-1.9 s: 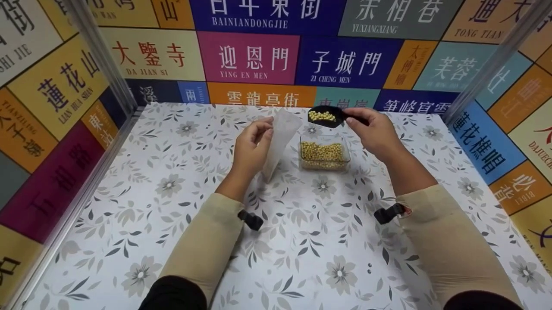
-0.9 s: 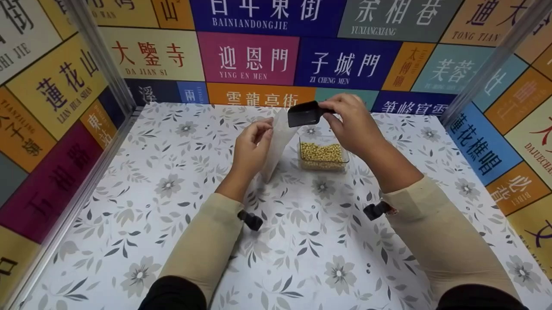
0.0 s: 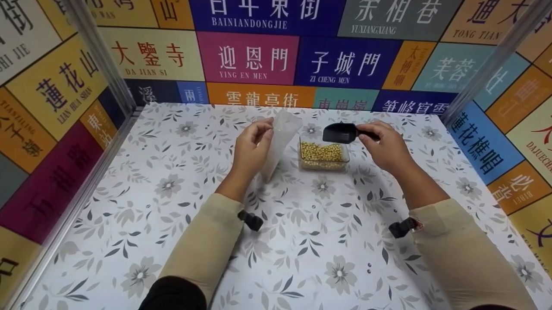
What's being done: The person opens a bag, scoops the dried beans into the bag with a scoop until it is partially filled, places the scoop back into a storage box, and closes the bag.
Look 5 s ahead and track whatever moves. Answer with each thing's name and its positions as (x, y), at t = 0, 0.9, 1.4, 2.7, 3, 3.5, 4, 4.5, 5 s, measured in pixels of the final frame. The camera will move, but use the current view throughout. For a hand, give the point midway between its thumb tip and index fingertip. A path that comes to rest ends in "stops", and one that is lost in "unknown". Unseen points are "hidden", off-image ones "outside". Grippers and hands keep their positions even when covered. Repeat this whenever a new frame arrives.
black plastic scoop: (342, 133) (338, 152) (334, 155) (324, 154) (323, 154) (325, 153) (323, 153) (330, 147) (335, 136)
right hand: (363, 127) (357, 146) (350, 149) (337, 149) (337, 149) (338, 147) (339, 147) (351, 143) (357, 133)

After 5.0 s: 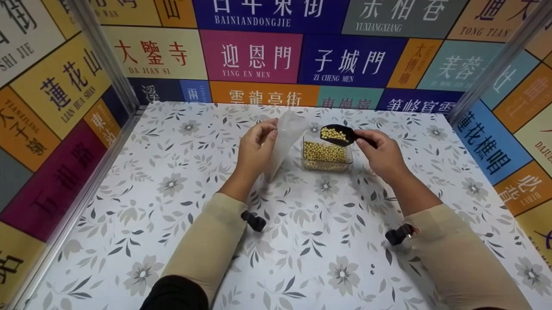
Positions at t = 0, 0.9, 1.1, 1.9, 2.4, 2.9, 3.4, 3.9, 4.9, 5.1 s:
black plastic scoop: (339, 135) (312, 115) (309, 114) (324, 115) (342, 127) (341, 143) (334, 148) (329, 149) (322, 149) (322, 149)
right hand: (361, 132) (333, 109) (329, 108) (346, 110) (363, 122) (359, 137) (349, 143) (343, 143) (337, 142) (339, 142)

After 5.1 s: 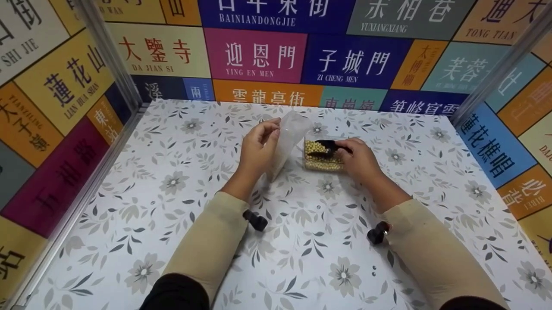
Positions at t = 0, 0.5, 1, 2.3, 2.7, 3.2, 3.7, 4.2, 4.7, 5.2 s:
black plastic scoop: (324, 149) (331, 142) (335, 137) (316, 115) (316, 112) (322, 112) (344, 127) (347, 147) (343, 155) (338, 154)
right hand: (342, 142) (352, 139) (356, 134) (338, 110) (338, 107) (346, 108) (367, 123) (368, 142) (361, 149) (353, 149)

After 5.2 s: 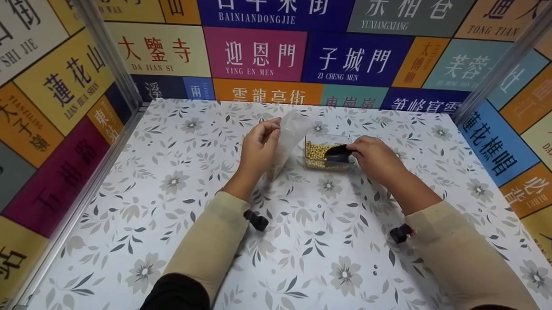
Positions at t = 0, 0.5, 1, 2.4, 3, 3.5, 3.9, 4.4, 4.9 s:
black plastic scoop: (339, 153) (332, 153) (327, 154) (332, 147) (340, 132) (334, 116) (322, 114) (319, 111) (325, 113)
right hand: (354, 148) (346, 148) (341, 149) (351, 141) (362, 128) (358, 111) (344, 108) (341, 105) (347, 108)

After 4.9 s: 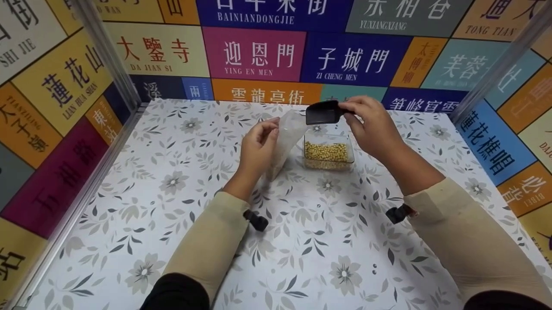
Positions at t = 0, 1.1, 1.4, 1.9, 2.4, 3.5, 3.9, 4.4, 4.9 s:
black plastic scoop: (324, 113) (342, 138) (340, 142) (335, 146) (327, 147) (323, 145) (330, 140) (333, 133) (336, 116)
right hand: (345, 107) (362, 130) (356, 136) (349, 139) (343, 139) (341, 139) (350, 136) (356, 131) (360, 113)

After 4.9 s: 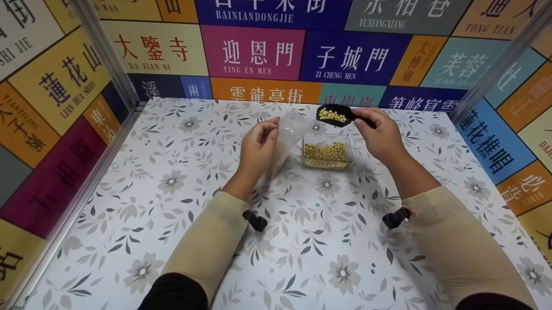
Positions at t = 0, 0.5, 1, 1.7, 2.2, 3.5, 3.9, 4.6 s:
black plastic scoop: (336, 115) (324, 115) (317, 115) (331, 114) (343, 134) (333, 153) (325, 153) (321, 152)
right hand: (359, 112) (347, 109) (340, 110) (355, 110) (366, 129) (349, 146) (340, 147) (339, 145)

